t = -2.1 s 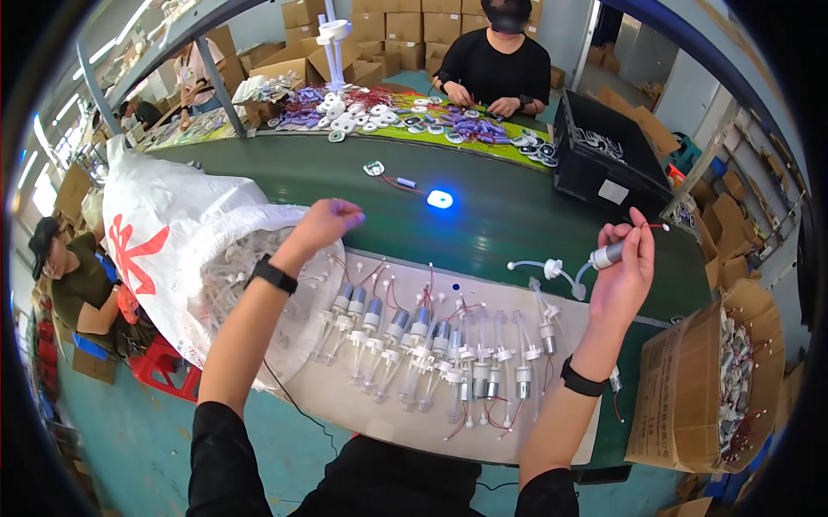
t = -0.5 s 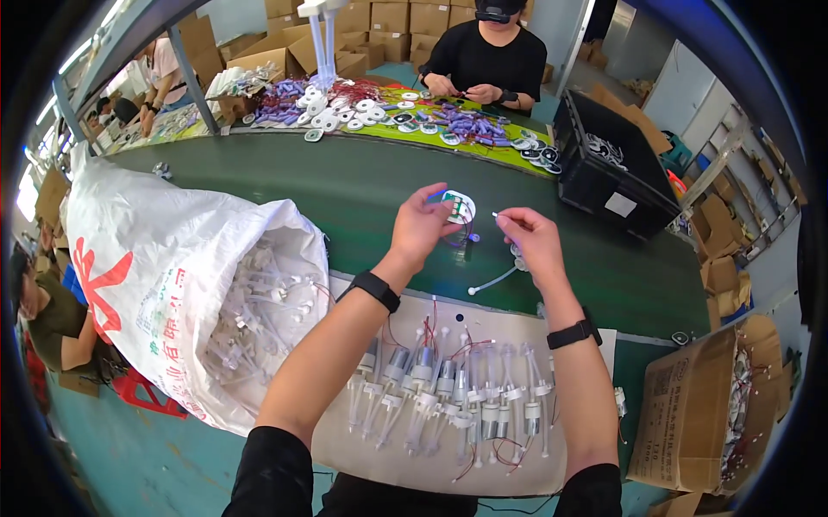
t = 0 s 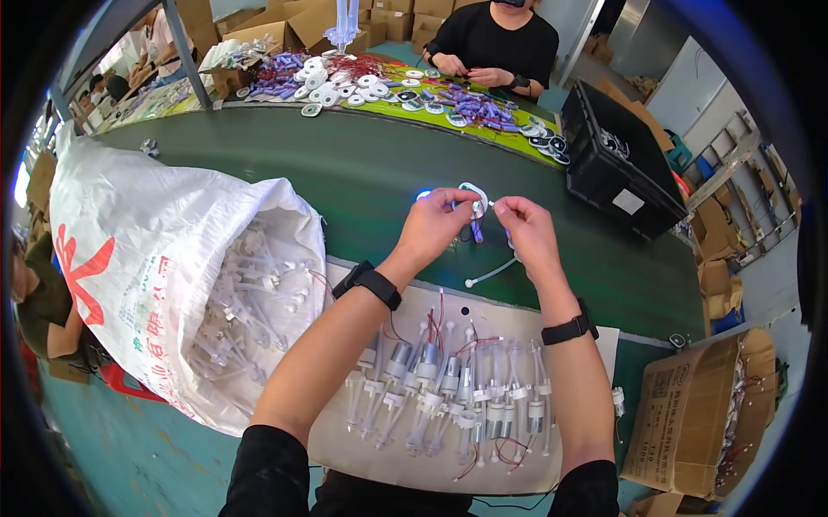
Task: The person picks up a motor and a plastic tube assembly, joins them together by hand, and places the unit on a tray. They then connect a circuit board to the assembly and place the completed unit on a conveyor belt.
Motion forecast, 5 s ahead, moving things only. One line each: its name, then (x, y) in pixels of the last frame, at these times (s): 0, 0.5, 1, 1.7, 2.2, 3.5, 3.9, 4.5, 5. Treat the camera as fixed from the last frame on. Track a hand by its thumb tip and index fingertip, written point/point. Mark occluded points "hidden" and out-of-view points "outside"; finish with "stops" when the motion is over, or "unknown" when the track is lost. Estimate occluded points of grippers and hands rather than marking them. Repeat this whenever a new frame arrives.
pump motor with attached clear tubes: (510, 246) (494, 267) (486, 268) (491, 257) (471, 264) (424, 199) (405, 186) stops
circuit board with battery and blue light: (474, 200) (474, 208) (470, 204) (470, 204) (471, 206) (390, 158) (358, 168) stops
silver pump motor with red wire: (617, 401) (617, 401) (617, 401) (617, 401) (617, 401) (617, 401) (617, 401) (631, 369) (690, 338)
left hand: (472, 204)/(473, 201) (473, 205)/(474, 202) (464, 205)/(464, 186) (465, 203)/(466, 184) (467, 204)/(468, 188) (396, 153)/(396, 142) (387, 170)/(391, 166) (273, 414)/(280, 395) (237, 347)/(221, 309)
right hand: (498, 207)/(496, 209) (489, 214)/(490, 208) (482, 212)/(484, 206) (485, 209)/(485, 205) (482, 212)/(480, 207) (650, 300)/(644, 291) (635, 384)/(637, 374) (632, 378)/(639, 363) (702, 344)/(705, 308)

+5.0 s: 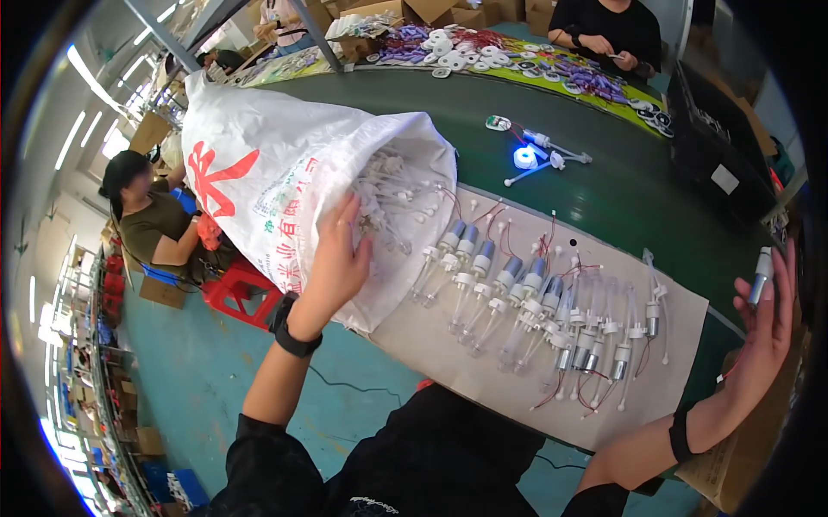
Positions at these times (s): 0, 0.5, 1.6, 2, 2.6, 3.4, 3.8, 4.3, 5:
silver pump motor with red wire: (761, 275) (777, 289) (729, 227) (689, 210) (696, 221) (663, 216) (663, 217) (673, 219) (684, 223)
clear plastic tube assembly: hidden hidden (559, 171) (595, 161) (620, 182) (596, 194) (598, 194) (604, 188) (621, 184)
left hand: (367, 236)/(362, 200) (388, 163)/(391, 159) (598, 154)/(611, 162) (629, 156)/(640, 165) (645, 191)/(656, 198) (623, 192)/(634, 199) (628, 192)/(639, 201) (642, 189)/(652, 204) (654, 196)/(652, 194)
right hand: (773, 289)/(774, 253) (786, 298)/(784, 265) (757, 242)/(734, 201) (703, 216)/(688, 188) (702, 225)/(689, 200) (661, 220)/(664, 202) (657, 222)/(665, 201) (681, 232)/(681, 203) (668, 219)/(675, 191)

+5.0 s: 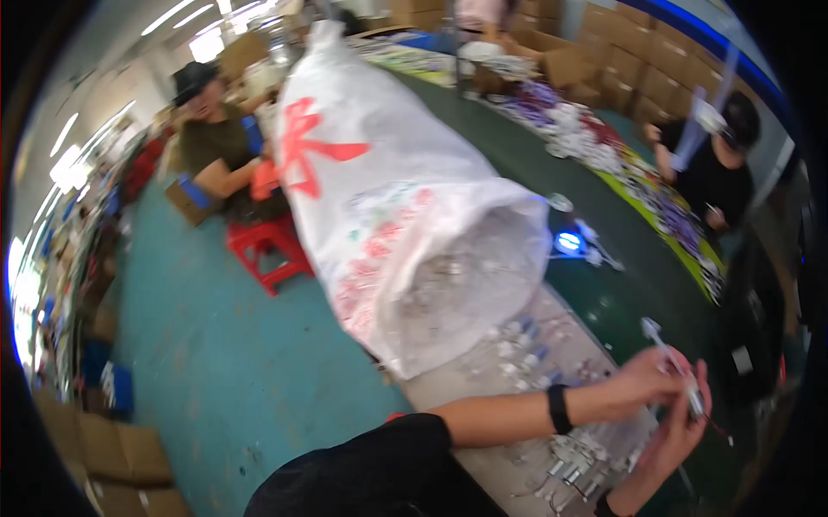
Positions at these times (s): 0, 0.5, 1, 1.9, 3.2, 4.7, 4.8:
silver pump motor with red wire: (693, 398) (659, 363) (654, 365) (678, 422) (649, 470) stops
clear plastic tube assembly: (666, 352) (617, 327) (616, 325) (706, 380) (634, 428) stops
left hand: (684, 371)/(683, 366) (654, 349)/(654, 331) (651, 351)/(652, 331) (666, 357)/(668, 321) (641, 307)/(645, 293) (644, 315)/(646, 307) (645, 316)/(646, 307)
right hand: (684, 390)/(698, 366) (699, 396)/(702, 371) (688, 399)/(718, 379) (683, 431)/(686, 403) outside/(681, 501) unknown

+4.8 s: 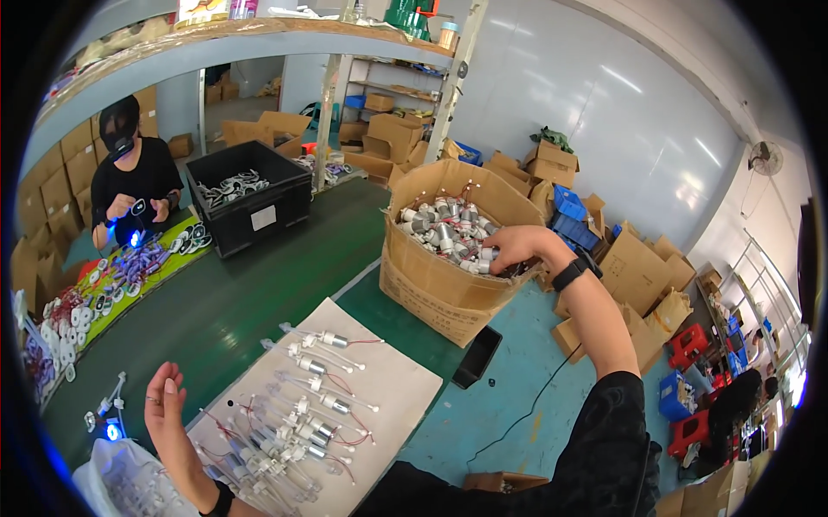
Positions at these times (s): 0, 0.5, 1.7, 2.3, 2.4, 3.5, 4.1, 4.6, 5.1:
silver pump motor with red wire: hidden (496, 212) hidden (503, 171) (508, 158) (372, 307) (294, 271) (274, 256) (239, 309)
silver pump motor with red wire: hidden hidden hidden (501, 172) (500, 158) (371, 308) (358, 317) (343, 327) (343, 327)
right hand: (494, 273)/(490, 259) (507, 211)/(499, 209) (446, 230)/(461, 227) (507, 180)/(505, 185) (506, 180)/(500, 180) (378, 316)/(371, 296) (304, 278)/(275, 278) (294, 267)/(276, 239) unknown

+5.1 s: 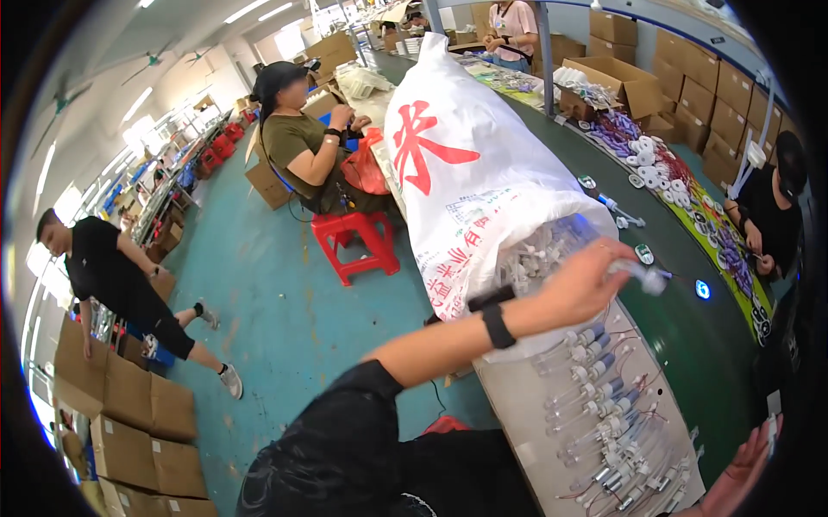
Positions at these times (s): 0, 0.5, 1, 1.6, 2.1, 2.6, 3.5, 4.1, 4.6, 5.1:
silver pump motor with red wire: (748, 421) (718, 393) (727, 383) (724, 381) (722, 383) (720, 380) (764, 387) (775, 408) (756, 387) (727, 362)
clear plastic tube assembly: (634, 271) (695, 338) (695, 355) (695, 354) (693, 352) (692, 352) (728, 400) (743, 403) (714, 381) (711, 380)
circuit board with battery and blue light: (644, 253) (644, 253) (644, 253) (644, 253) (644, 253) (644, 253) (644, 253) (643, 254) (676, 293) (683, 295)
left hand: (623, 280)/(627, 270) (706, 336)/(710, 337) (709, 348)/(710, 355) (709, 349)/(711, 359) (709, 358)/(709, 365) (711, 354)/(712, 363) (675, 283)/(665, 279) (636, 232)/(628, 228) (677, 289)/(673, 284) (672, 288)/(675, 282)

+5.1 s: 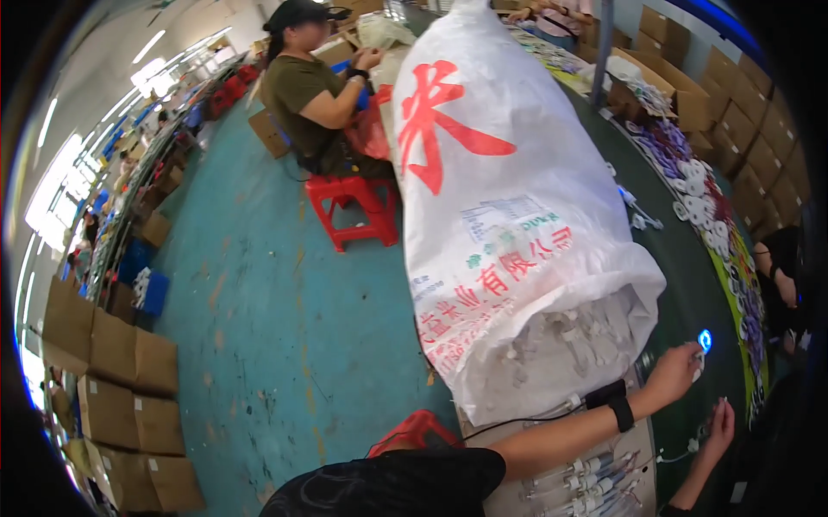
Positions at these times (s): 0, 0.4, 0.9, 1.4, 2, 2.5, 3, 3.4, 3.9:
silver pump motor with red wire: (703, 439) (683, 416) (673, 400) hidden hidden (665, 384) stops
clear plastic tube assembly: (692, 446) (668, 442) (654, 441) (647, 438) (651, 421) (653, 410) (651, 405) (647, 413) (647, 412)
circuit board with battery and blue light: (696, 366) (699, 366) (694, 373) (692, 366) (689, 360) (687, 354) (683, 351) stops
left hand: (687, 355)/(691, 347) (686, 359)/(696, 349) (692, 367)/(688, 367) (685, 359)/(690, 345) (685, 356)/(691, 344) (685, 350)/(690, 337) (684, 348)/(690, 336) stops
right hand: (717, 400)/(720, 391) (703, 387)/(703, 383) (694, 379)/(695, 375) (693, 379)/(695, 374) (691, 372)/(695, 366) (694, 369)/(696, 362) (693, 366)/(694, 360) stops

